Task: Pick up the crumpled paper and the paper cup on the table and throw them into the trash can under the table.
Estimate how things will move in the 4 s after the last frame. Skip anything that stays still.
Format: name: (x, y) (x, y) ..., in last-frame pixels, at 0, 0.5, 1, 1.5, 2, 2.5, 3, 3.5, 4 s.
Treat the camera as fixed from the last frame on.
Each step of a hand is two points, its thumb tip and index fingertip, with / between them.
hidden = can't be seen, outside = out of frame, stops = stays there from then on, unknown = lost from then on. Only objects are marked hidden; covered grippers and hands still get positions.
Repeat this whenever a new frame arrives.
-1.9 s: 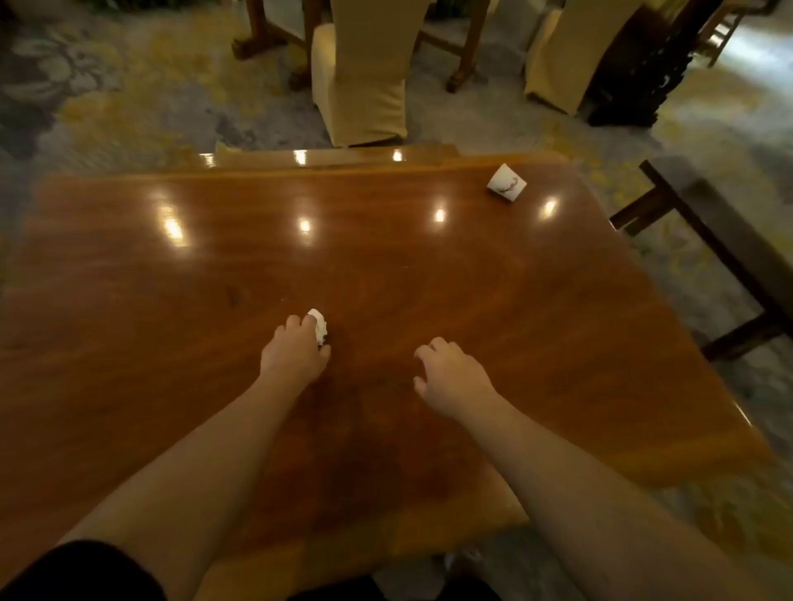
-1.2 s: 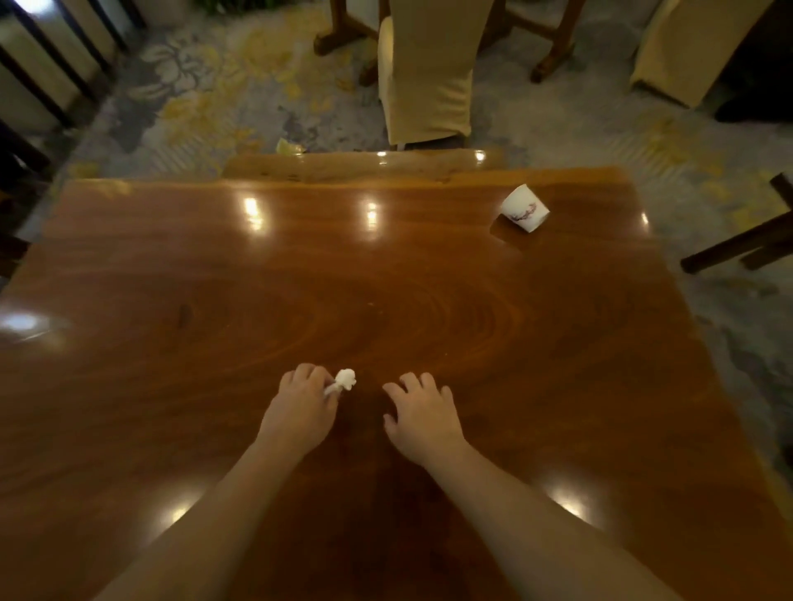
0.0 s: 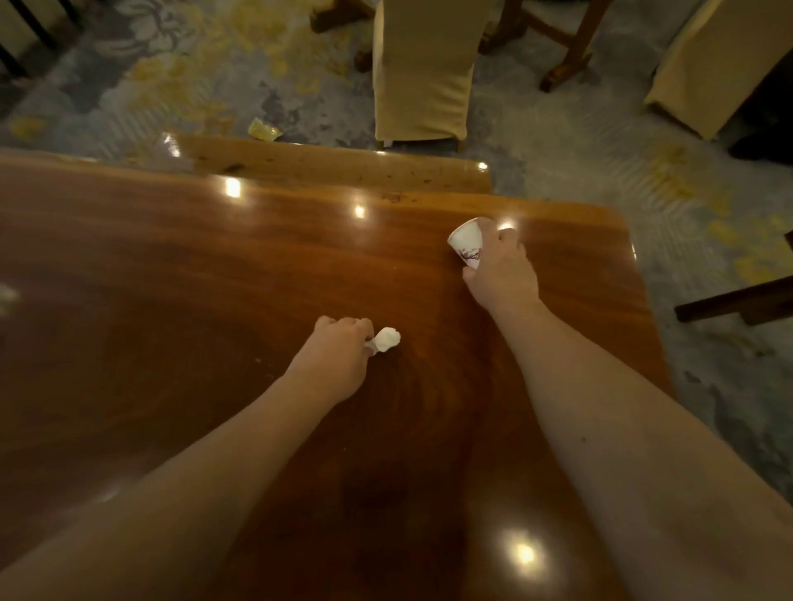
crumpled white paper: (384, 340) (372, 352) (254, 516) outside hidden outside outside outside outside
white paper cup with red print: (471, 243) (449, 298) (394, 493) outside hidden outside outside outside outside
left hand: (369, 342)/(372, 331) (358, 360)/(358, 351) (241, 529)/(241, 507) outside unknown
right hand: (467, 272)/(483, 224) (448, 331)/(463, 273) (379, 544)/(413, 464) outside unknown

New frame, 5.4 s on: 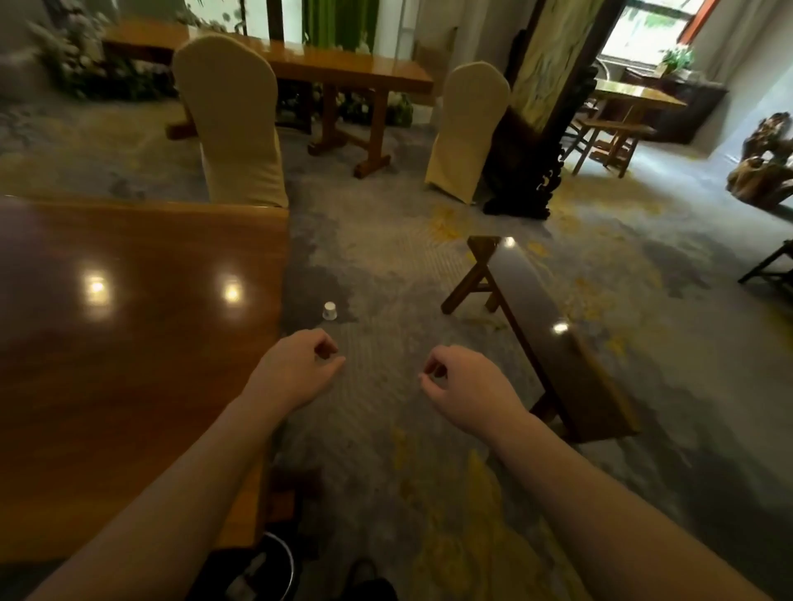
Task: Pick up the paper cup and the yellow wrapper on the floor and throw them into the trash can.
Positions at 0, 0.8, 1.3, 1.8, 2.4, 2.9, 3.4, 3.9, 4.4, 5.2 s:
white paper cup with red print: (330, 310) (330, 310) (330, 310) (330, 310) (331, 307) (322, 293) (309, 206) (260, 137) (190, 111) (102, 106)
left hand: (345, 361)/(338, 353) (374, 246)/(371, 244) (358, 229)/(354, 228) (339, 248)/(331, 253) (342, 304)/(329, 303) (327, 290)/(316, 287) (315, 200)/(301, 199) (267, 131)/(250, 128) (195, 103)/(177, 104) (102, 95)/(88, 102)
right hand: (417, 377)/(422, 375) (424, 246)/(428, 248) (391, 221)/(393, 224) (362, 227)/(366, 229) (352, 297)/(334, 288) (352, 298)/(335, 293) (327, 204)/(323, 206) (280, 127)/(278, 129) (214, 95)/(212, 98) (124, 95)/(123, 100)

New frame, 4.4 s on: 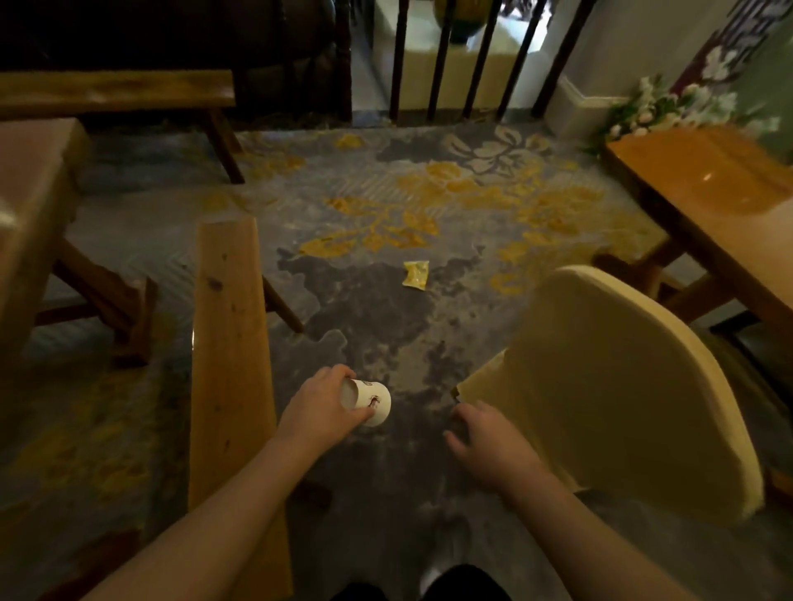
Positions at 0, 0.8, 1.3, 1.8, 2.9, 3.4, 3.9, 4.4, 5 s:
white paper cup with red print: (367, 400) (395, 242) (382, 222) (390, 272) (351, 218) (276, 168) (265, 305) outside outside
yellow wrapper: (416, 274) (416, 274) (416, 274) (416, 272) (398, 226) (344, 163) (256, 215) (196, 450) outside
left hand: (375, 412)/(355, 376) (403, 235)/(382, 230) (387, 216)/(373, 214) (394, 270)/(383, 266) (357, 216)/(344, 210) (287, 166)/(263, 157) (282, 288)/(250, 307) outside unknown
right hand: (444, 430)/(450, 418) (449, 247)/(452, 246) (423, 223)/(429, 224) (415, 276)/(415, 264) (397, 219)/(395, 219) (349, 155)/(344, 152) (282, 204)/(267, 205) (235, 434)/(213, 453) outside

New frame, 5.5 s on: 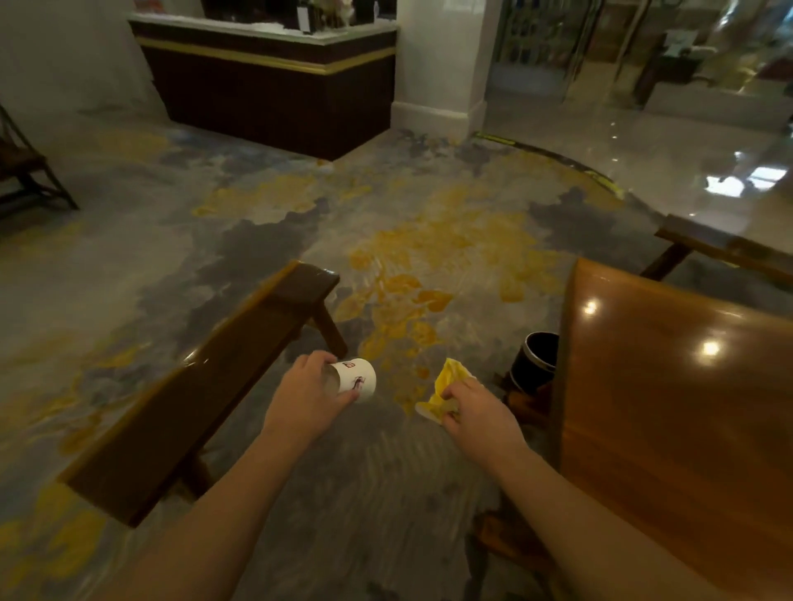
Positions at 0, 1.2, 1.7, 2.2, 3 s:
white paper cup with red print: (352, 379) (471, 211) (531, 208) (578, 230) (576, 318)
yellow wrapper: (447, 388) (507, 248) (543, 242) (559, 257) (561, 321)
left hand: (358, 391)/(334, 360) (472, 212)/(468, 205) (531, 208)/(528, 206) (576, 227)/(579, 232) (575, 313)/(577, 317)
right hand: (446, 416)/(445, 399) (499, 254)/(503, 251) (534, 243)/(539, 243) (552, 253)/(554, 258) (557, 314)/(558, 323)

